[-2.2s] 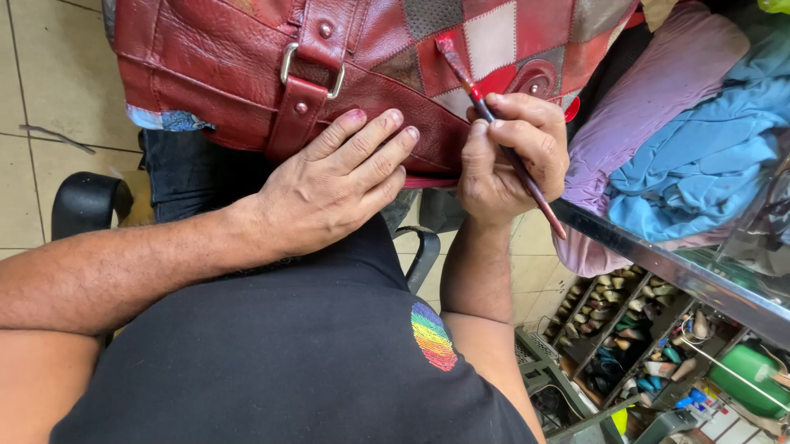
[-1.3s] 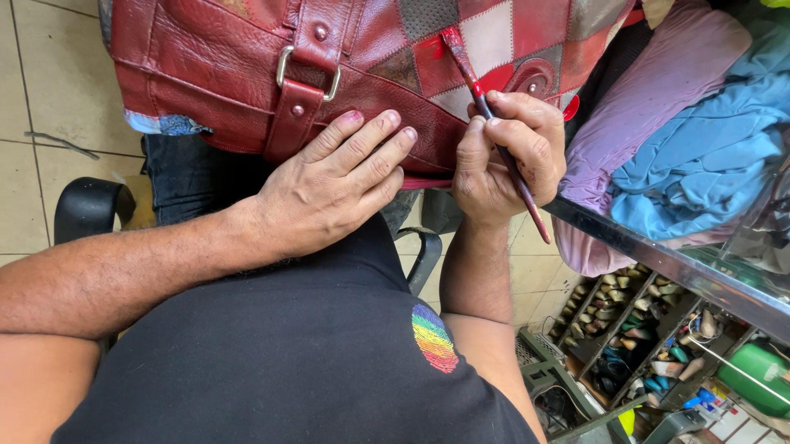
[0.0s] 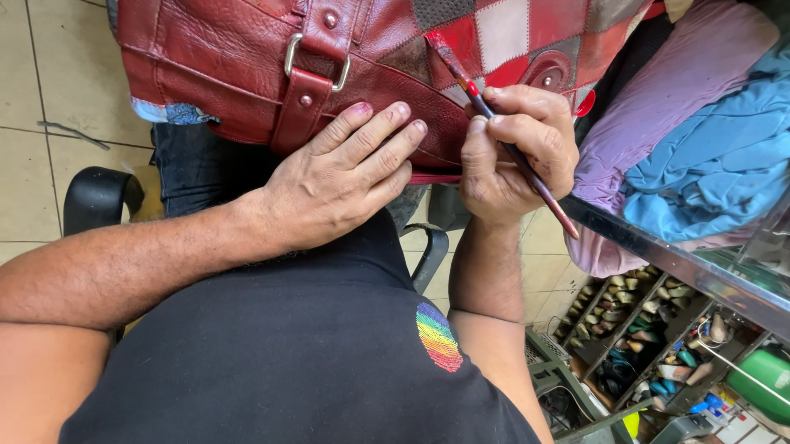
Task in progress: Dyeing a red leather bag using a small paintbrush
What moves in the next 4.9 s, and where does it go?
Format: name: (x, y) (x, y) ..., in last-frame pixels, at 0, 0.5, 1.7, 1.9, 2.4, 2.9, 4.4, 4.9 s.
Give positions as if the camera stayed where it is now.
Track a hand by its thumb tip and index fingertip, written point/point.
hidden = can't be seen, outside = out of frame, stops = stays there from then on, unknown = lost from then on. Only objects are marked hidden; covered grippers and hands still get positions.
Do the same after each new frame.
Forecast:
small paintbrush: (501, 134) (502, 148) (582, 95) (589, 103) (588, 107) (580, 66) (502, 134) (497, 141)
right hand: (481, 112)/(494, 127) (481, 125)/(492, 141) (536, 76)/(582, 80) (541, 80)/(588, 86) (538, 81)/(582, 86) (533, 45)/(580, 50) (484, 113)/(494, 125) (481, 119)/(491, 131)

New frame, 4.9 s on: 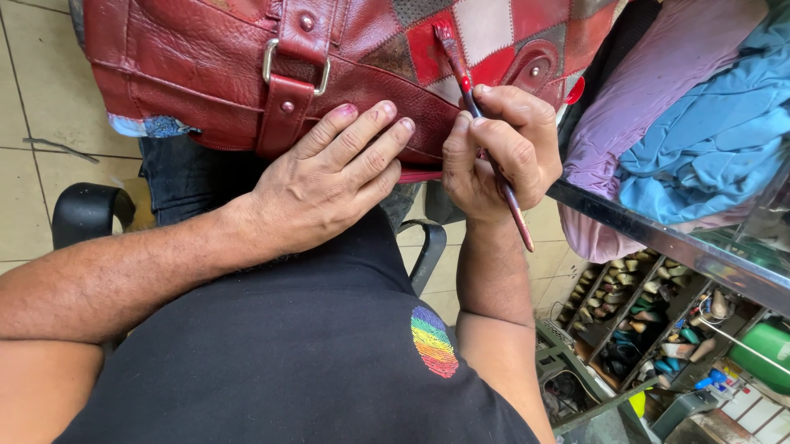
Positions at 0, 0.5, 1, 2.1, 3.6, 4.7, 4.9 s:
small paintbrush: (484, 137) (483, 149) (493, 173) (496, 183) (551, 137) (555, 103) (560, 114)
left hand: (383, 180)/(398, 163) (384, 177)/(397, 163) (384, 179)/(398, 165) (426, 206)/(429, 164) (394, 175)/(409, 159) stops
right hand: (467, 115)/(477, 127) (468, 129)/(475, 141) (476, 146)/(488, 162) (490, 213)/(480, 210) (510, 103)/(541, 119) (511, 70)/(527, 91) (514, 81)/(530, 102)

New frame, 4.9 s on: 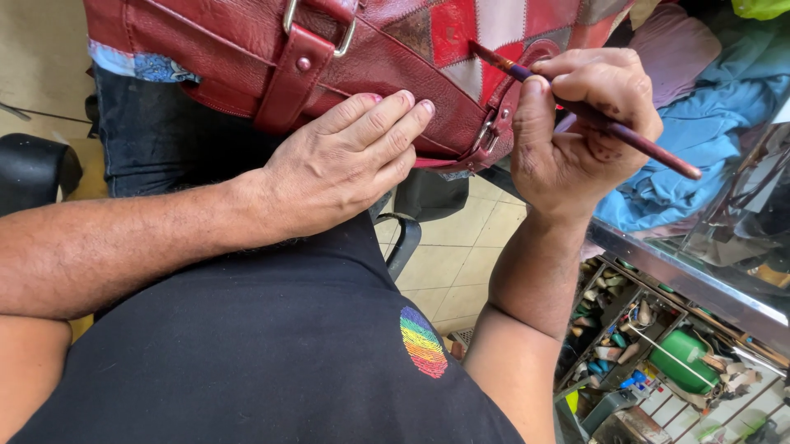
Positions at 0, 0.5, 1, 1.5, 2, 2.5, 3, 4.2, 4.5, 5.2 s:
small paintbrush: (583, 110) (576, 113) (559, 111) (549, 118) (554, 114) (554, 107) (562, 128) (556, 108) (548, 110) (572, 119)
right hand: (541, 72)/(554, 95) (530, 77)/(552, 96) (522, 73)/(533, 103) (513, 84)/(524, 104) (524, 83)/(534, 101) (527, 72)/(530, 93) (526, 92)/(538, 113) (526, 75)/(534, 91) (515, 79)/(522, 97) (539, 79)/(544, 100)

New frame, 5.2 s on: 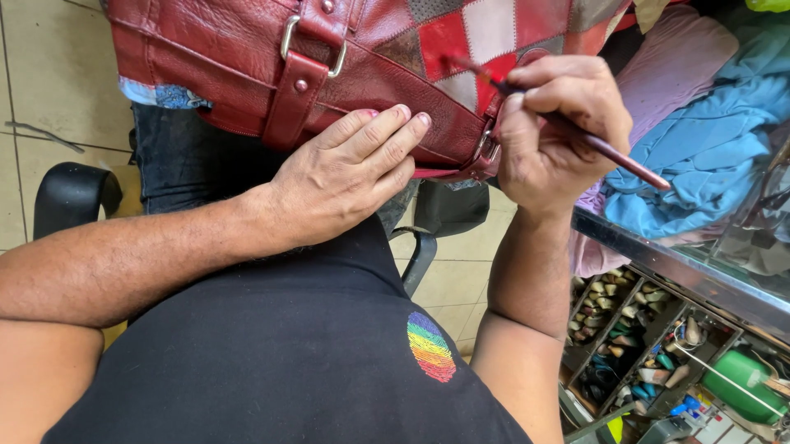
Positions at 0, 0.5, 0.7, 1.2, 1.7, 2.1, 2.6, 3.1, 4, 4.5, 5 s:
small paintbrush: (555, 121) (550, 132) (552, 129) (572, 107) (576, 114) (563, 121) (567, 126) (549, 143) (541, 136) (655, 141) (477, 194)
left hand: (394, 168)/(410, 157) (395, 171)/(409, 158) (395, 172)/(409, 158) (394, 169)/(410, 157) (394, 170)/(411, 158) (393, 167)/(409, 157) (396, 169)/(409, 159) (396, 171)/(409, 160) (398, 178)/(411, 167) (403, 204)/(405, 197) (440, 212)/(442, 187)
right hand: (520, 86)/(526, 105) (518, 96)/(526, 116) (512, 99)/(531, 107) (535, 79)/(561, 88) (543, 81)/(565, 93) (527, 89)/(540, 106) (533, 91)/(546, 109) (518, 110)/(536, 122) (509, 100)/(517, 118) (626, 123)/(670, 129) (474, 232)/(476, 236)

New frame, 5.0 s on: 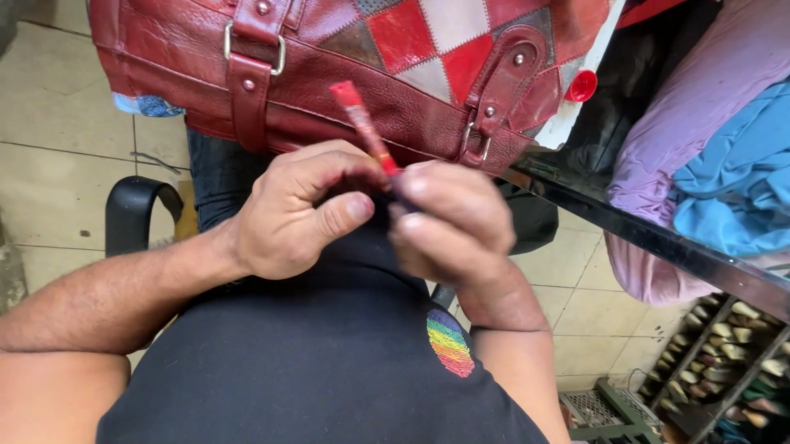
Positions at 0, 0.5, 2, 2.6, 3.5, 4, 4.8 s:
small paintbrush: (399, 183) (531, 64) (538, 62) (526, 57) (492, 56) (457, 89) hidden
left hand: (367, 204)/(388, 181) (358, 173)/(379, 160) (359, 172)/(371, 167) (358, 173)/(371, 168) (357, 174)/(370, 167) (346, 184)/(360, 182) (291, 201)/(289, 190)
right hand: (398, 223)/(400, 228) (489, 55)/(532, 44) (486, 49)/(512, 47) (467, 42)/(491, 45) (447, 40)/(467, 39) (426, 79)/(436, 88) outside

